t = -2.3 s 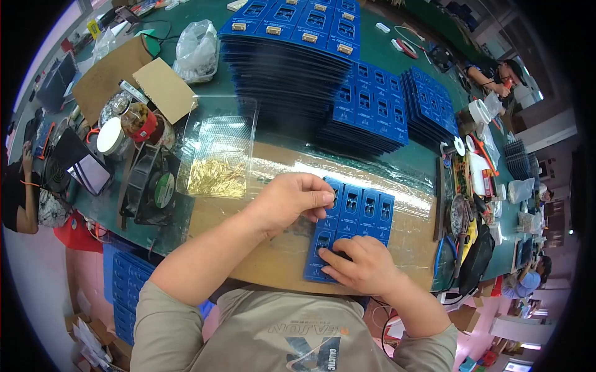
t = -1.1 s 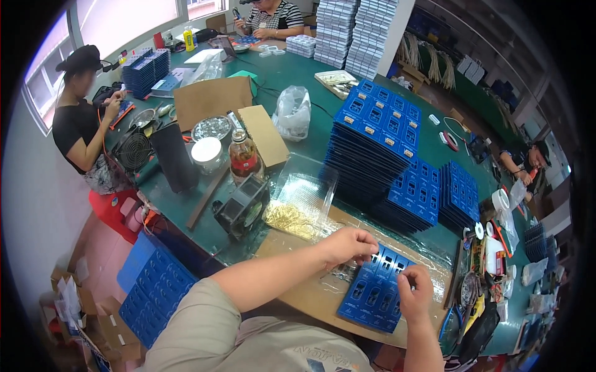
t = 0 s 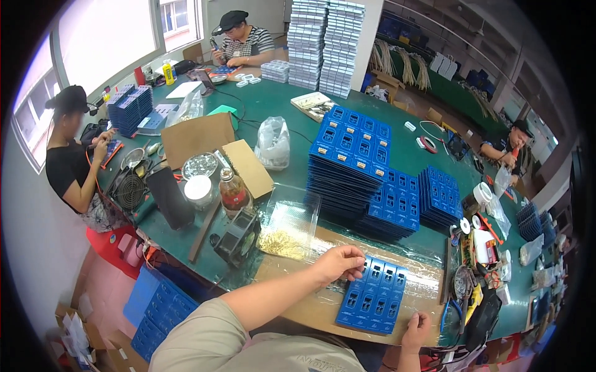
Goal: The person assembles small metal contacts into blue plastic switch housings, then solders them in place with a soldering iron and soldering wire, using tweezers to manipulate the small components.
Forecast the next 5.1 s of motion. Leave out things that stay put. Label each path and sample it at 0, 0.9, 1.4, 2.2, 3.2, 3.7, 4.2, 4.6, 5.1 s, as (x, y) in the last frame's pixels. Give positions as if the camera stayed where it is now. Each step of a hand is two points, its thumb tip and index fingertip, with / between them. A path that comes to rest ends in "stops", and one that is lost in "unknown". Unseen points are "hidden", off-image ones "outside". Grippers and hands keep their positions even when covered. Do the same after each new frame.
small brass pin: hidden hidden hidden (373, 289) (373, 289) (373, 289) (376, 291) (372, 297) (367, 304)
left hand: (362, 260)/(364, 260) (363, 265)/(365, 263) (347, 261)/(349, 255) (360, 257)/(359, 252) (362, 263)/(365, 250) stops
right hand: (416, 315)/(415, 316) (414, 318)/(416, 317) (406, 317)/(407, 318) (369, 310)/(371, 305) (370, 308)/(371, 305) (369, 310)/(369, 305) (379, 295)/(380, 289) (380, 291)/(380, 289) (378, 317)/(370, 303)

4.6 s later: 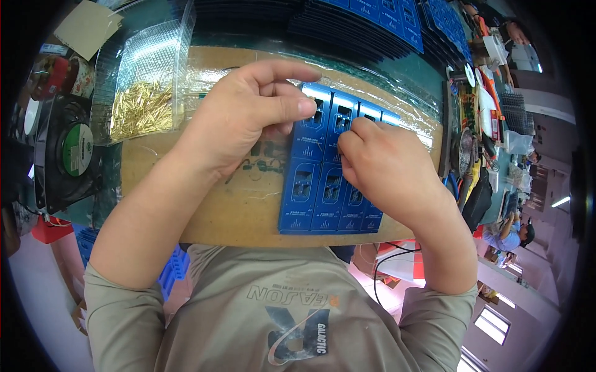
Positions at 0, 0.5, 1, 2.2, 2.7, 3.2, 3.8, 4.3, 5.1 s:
small brass pin: (341, 170) (333, 185) (329, 187) (329, 186) hidden hidden hidden hidden hidden
small brass pin: (319, 146) (319, 146) (319, 146) (319, 146) (319, 146) (324, 165) (330, 187) stops
right hand: (355, 160)/(356, 155) (356, 208)/(339, 187) (353, 209)/(338, 189) (340, 193)/(341, 186) (342, 168)/(343, 159) (332, 152)/(331, 144) (353, 200)/(343, 185) (349, 195)/(339, 175) (343, 196)/(334, 179)

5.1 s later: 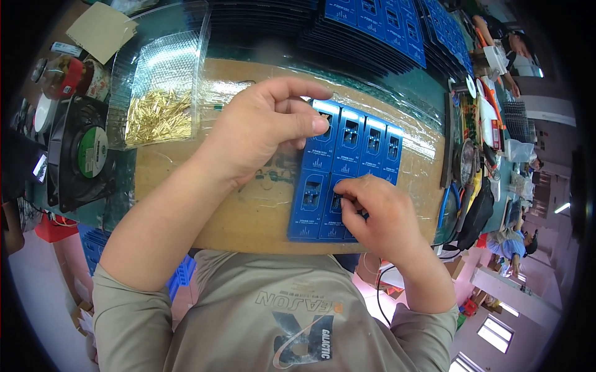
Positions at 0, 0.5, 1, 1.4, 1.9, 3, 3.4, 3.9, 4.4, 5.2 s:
bunch of small brass pins: (327, 121) (327, 122) (330, 141) (330, 135) (330, 128) (330, 127) (332, 131) (334, 139) (333, 148) (333, 132)
small brass pin: hidden hidden hidden (336, 139) (375, 164) (343, 189) (341, 194) (339, 195) hidden hidden
small brass pin: hidden hidden hidden hidden hidden hidden hidden hidden (337, 146) (352, 170)
left hand: (327, 126)/(326, 97) (328, 128)/(329, 98) (329, 146)/(332, 113) (327, 140)/(330, 109) (330, 132)/(328, 101) (328, 131)/(329, 102) (330, 137)/(330, 106) (330, 144)/(333, 111) (332, 152)/(339, 120) (329, 135)/(330, 107)
right hand: (350, 205)/(341, 189) (354, 200)/(353, 190) (355, 162)/(356, 140) (343, 156)/(342, 138) (377, 166)/(389, 157) (357, 203)/(349, 185) (349, 200)/(348, 191) (347, 198)/(353, 192) (344, 154)/(346, 147) (356, 174)/(356, 172)

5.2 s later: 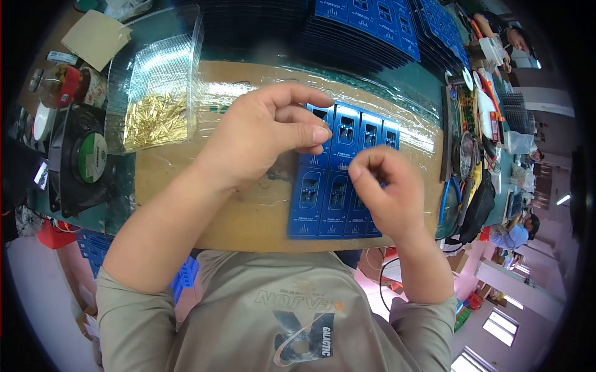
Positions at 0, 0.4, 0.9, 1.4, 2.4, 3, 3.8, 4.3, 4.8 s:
bunch of small brass pins: (329, 130) (330, 130) (331, 132) (333, 133) (328, 147) (326, 138) (323, 139) (325, 140) (329, 145)
small brass pin: (349, 167) (341, 199) (341, 198) (341, 197) hidden hidden hidden hidden hidden
small brass pin: hidden hidden hidden hidden (334, 147) (365, 161) (358, 193) stops
left hand: (325, 133)/(325, 105) (325, 133)/(325, 118) (327, 134)/(326, 119) (329, 136)/(329, 118) (326, 148)/(328, 124) (323, 138)/(321, 113) (320, 139)/(319, 112) (321, 140)/(321, 111) (326, 145)/(326, 117)
right hand: (354, 171)/(354, 168) (348, 206)/(350, 201) (349, 205)/(352, 201) (347, 206)/(351, 200) (337, 159)/(342, 148) (367, 167)/(376, 162) (371, 201)/(363, 187) (367, 202)/(361, 190) (361, 198)/(364, 187)

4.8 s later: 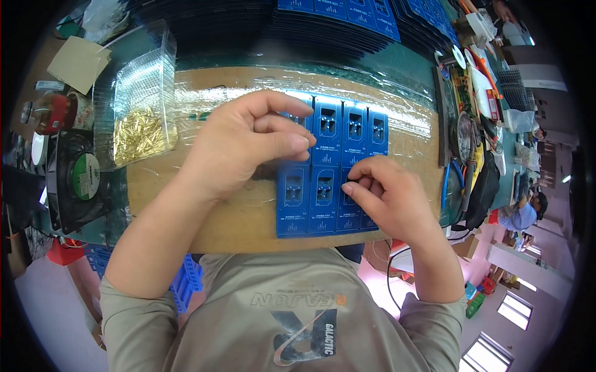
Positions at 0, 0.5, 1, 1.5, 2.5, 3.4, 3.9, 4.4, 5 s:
bunch of small brass pins: (308, 139) (309, 149) (310, 146) (306, 143) (308, 145) (310, 165) hidden hidden hidden
small brass pin: hidden (313, 148) (332, 148) (353, 185) (348, 184) hidden hidden hidden hidden
small brass pin: hidden hidden hidden hidden hidden (314, 166) (354, 190) (348, 192) (350, 187)
left hand: (303, 140)/(303, 111) (305, 151)/(305, 121) (305, 148)/(306, 122) (300, 144)/(298, 129) (302, 147)/(297, 128) (309, 170)/(304, 152) (301, 146)/(292, 135) stops
right hand: (352, 191)/(354, 179) (320, 156)/(322, 144) (341, 153)/(341, 149) (360, 189)/(361, 186) (358, 189)/(357, 181) (323, 173)/(325, 163) (363, 196)/(364, 191) (358, 197)/(358, 191) (358, 191)/(362, 183)

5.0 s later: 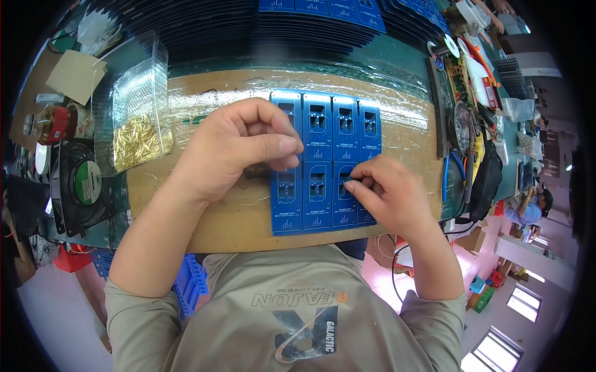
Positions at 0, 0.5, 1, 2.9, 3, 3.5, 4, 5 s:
left hand: (291, 143)/(285, 133) (301, 159)/(301, 150) (311, 168)/(312, 154) (147, 83)/(144, 83) (142, 84)/(141, 87) (171, 63)/(181, 70) (316, 155)/(310, 157) (299, 116)/(297, 120)
right hand: (354, 186)/(358, 178) (313, 174)/(318, 156) (364, 158)/(370, 154) (356, 188)/(357, 182) (355, 186)/(358, 181) (357, 180)/(359, 172) (335, 150)/(331, 135) (355, 193)/(356, 189)

